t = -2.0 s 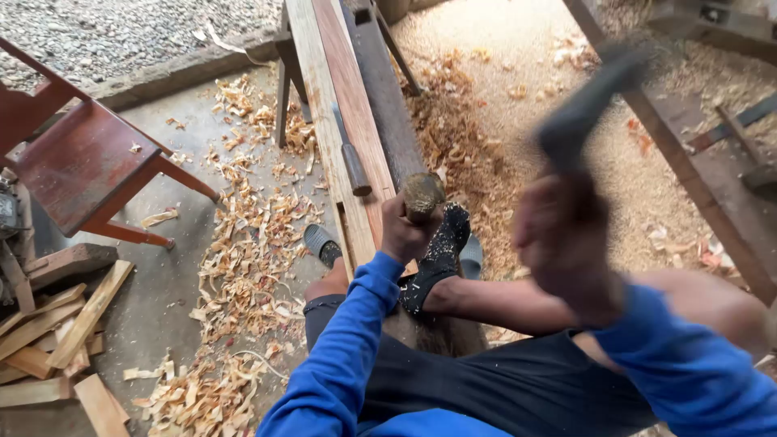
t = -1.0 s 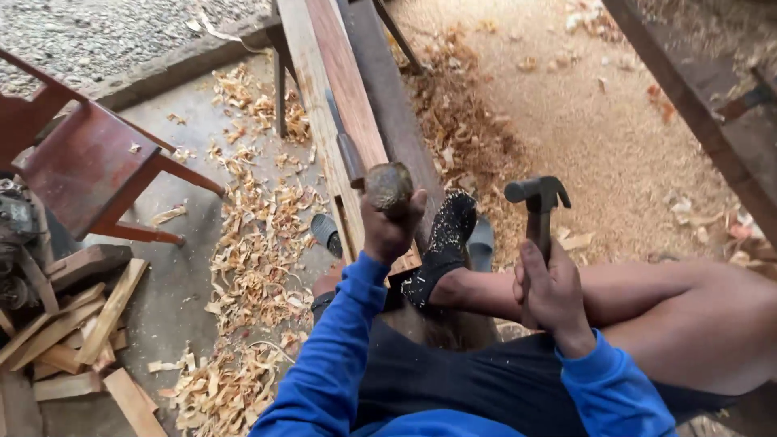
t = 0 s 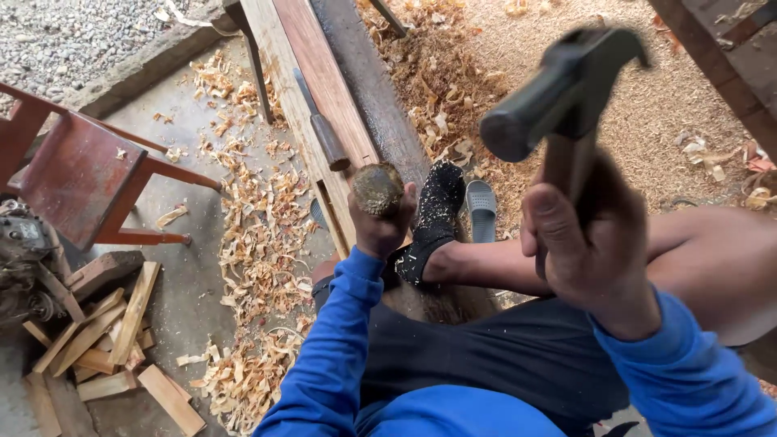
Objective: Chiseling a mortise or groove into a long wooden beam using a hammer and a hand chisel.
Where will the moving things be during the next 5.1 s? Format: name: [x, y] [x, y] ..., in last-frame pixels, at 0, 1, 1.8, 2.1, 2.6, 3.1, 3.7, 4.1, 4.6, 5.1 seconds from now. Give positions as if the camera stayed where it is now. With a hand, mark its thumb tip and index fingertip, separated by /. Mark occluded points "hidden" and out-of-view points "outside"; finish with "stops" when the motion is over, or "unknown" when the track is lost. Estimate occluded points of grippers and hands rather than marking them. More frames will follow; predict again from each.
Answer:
claw hammer with wooden handle: [568, 146] [592, 181] [546, 176] [548, 170] [535, 180] [513, 163] [355, 120] [337, 104] [363, 103] [368, 97]
wide-blade chisel with wooden handle: [379, 206] [428, 125] [348, 98] stops
narrow chisel with dark wooden handle: [319, 121] [319, 121] [334, 120] [320, 162] [369, 155] [372, 153] [364, 158] [362, 157] [376, 157] [380, 159]
left hand: [413, 188]/[400, 192] [425, 126]/[439, 116] [344, 138]/[346, 118] [346, 138]/[327, 133] [387, 127]/[381, 128] [389, 129]/[380, 118] [381, 144]/[376, 138] [378, 133]/[374, 133] [386, 131]/[380, 128] [393, 136]/[386, 135]
right hand: [536, 190]/[534, 191] [578, 190]/[577, 217] [539, 185]/[539, 207] [540, 184]/[541, 204] [526, 196]/[534, 216] [504, 184]/[517, 199] [369, 148]/[395, 128] [344, 108]/[374, 99] [365, 121]/[393, 108] [374, 114]/[404, 104]

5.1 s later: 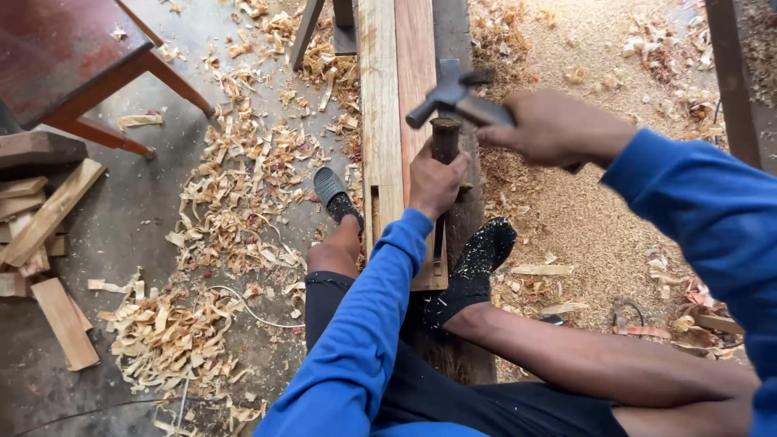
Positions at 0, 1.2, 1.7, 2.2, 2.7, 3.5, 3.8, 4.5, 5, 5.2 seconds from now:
claw hammer with wooden handle: [478, 110] [595, 222] [575, 207] [548, 68] [492, 131] [523, 56] [527, 54] [593, 256] [581, 249] [574, 253]
narrow chisel with dark wooden handle: [442, 170] [446, 197] [457, 188] [453, 179] [448, 166] [443, 167] [443, 170] [446, 279] [421, 175] [444, 157]
left hand: [467, 154]/[457, 148] [484, 184]/[471, 188] [488, 176]/[476, 170] [484, 163]/[475, 152] [475, 155]/[463, 155] [465, 155]/[454, 156] [465, 161]/[455, 161] [448, 300]/[445, 266] [453, 152]/[437, 158] [480, 137]/[465, 145]
right hand: [482, 132]/[508, 133] [582, 239]/[574, 247] [557, 234]/[555, 230] [534, 123]/[550, 108] [493, 123]/[510, 114] [492, 87]/[505, 98] [508, 68]/[519, 71] [579, 261]/[576, 273] [565, 256]/[564, 267] [559, 260]/[557, 271]

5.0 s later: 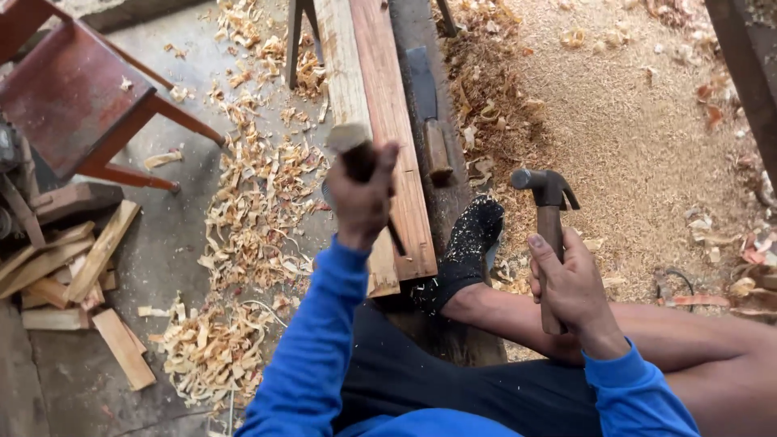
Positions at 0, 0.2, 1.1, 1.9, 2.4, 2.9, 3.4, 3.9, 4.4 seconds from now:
claw hammer with wooden handle: [549, 228] [543, 234] [530, 235] [379, 54] [486, 28] [491, 33] [416, 100] [412, 111] [541, 217]
narrow chisel with dark wooden handle: [368, 180] [393, 159] [399, 156] [390, 164] [406, 145] [412, 150] [411, 156] [416, 170] [364, 216]
left hand: [392, 153]/[383, 161] [421, 134]/[412, 144] [425, 135]/[418, 137] [411, 139]/[400, 142] [427, 124]/[417, 128] [430, 123]/[420, 127] [429, 128]/[421, 132] [437, 151]/[432, 153] [388, 188]/[377, 197]
right hand: [532, 237]/[536, 249] [526, 243]/[530, 254] [516, 246]/[522, 254] [386, 91]/[422, 78] outside [454, 28]/[485, 27] [421, 99]/[442, 100] [417, 134]/[441, 133] [521, 246]/[537, 245]

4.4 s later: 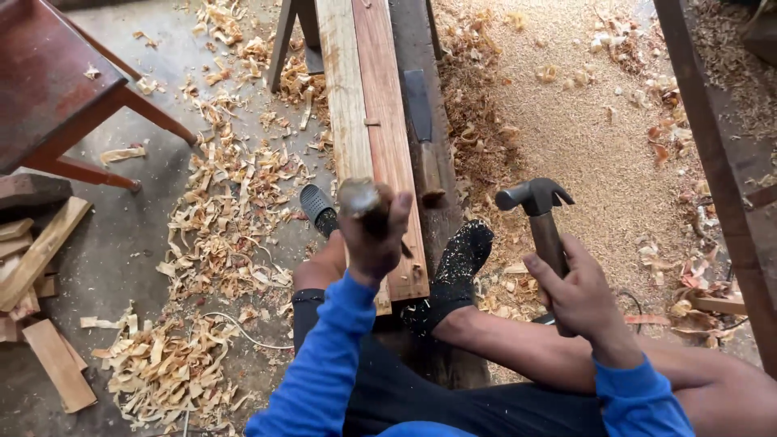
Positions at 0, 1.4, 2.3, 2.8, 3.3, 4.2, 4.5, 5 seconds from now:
claw hammer with wooden handle: [545, 234] [467, 137] [430, 116] [430, 103] [484, 137] [571, 245] [556, 241] [562, 248]
narrow chisel with dark wooden handle: [378, 221] [421, 175] [410, 170] [413, 175] [431, 220] [415, 282] [373, 254] [354, 215]
left hand: [406, 195]/[392, 203] [448, 161]/[437, 149] [432, 150]/[423, 151] [434, 154]/[425, 156] [460, 212]/[452, 204] [423, 293]/[415, 274] [387, 269]/[387, 251] [371, 179]/[365, 184]
right hand: [526, 262]/[538, 260] [457, 160]/[488, 152] [431, 139]/[444, 115] [435, 125]/[460, 114] [475, 169]/[490, 163] [547, 256]/[548, 245] [543, 256]/[553, 253] [541, 260]/[543, 256]

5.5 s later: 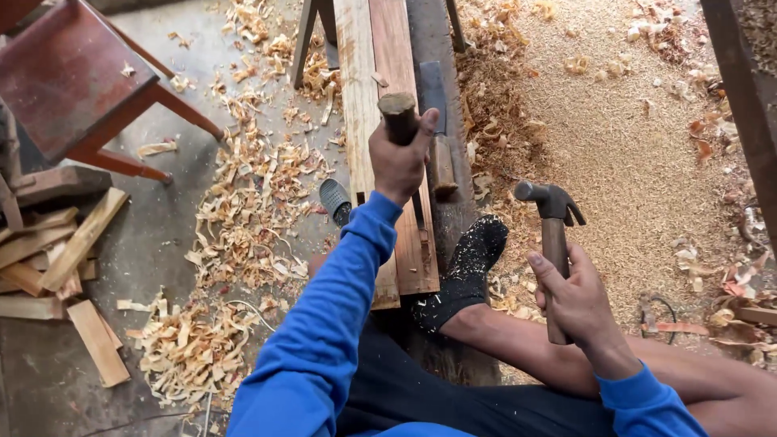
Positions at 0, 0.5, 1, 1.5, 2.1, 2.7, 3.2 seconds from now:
claw hammer with wooden handle: [554, 243] [539, 248] [554, 169] [419, 71] outside outside [444, 52]
narrow chisel with dark wooden handle: [406, 146] [413, 143] [409, 153] [406, 153] [410, 161] [428, 150] [432, 137]
left hand: [433, 116]/[423, 129] [444, 120]/[433, 133] [437, 131]/[426, 136] [430, 127]/[421, 134] [430, 133]/[425, 139] [450, 131]/[441, 138] [453, 126]/[439, 132]
right hand: [532, 258]/[539, 258] [520, 263]/[528, 264] [537, 204]/[547, 189] [416, 97]/[451, 90] outside outside [438, 87]/[467, 76]

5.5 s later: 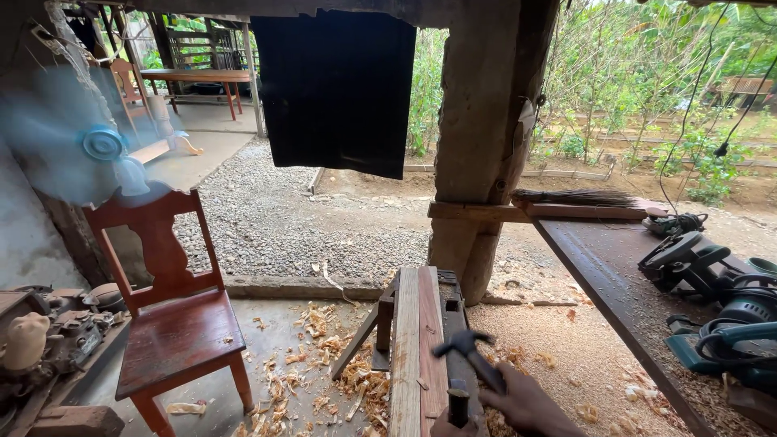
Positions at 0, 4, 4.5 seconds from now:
claw hammer with wooden handle: [482, 365] hidden outside

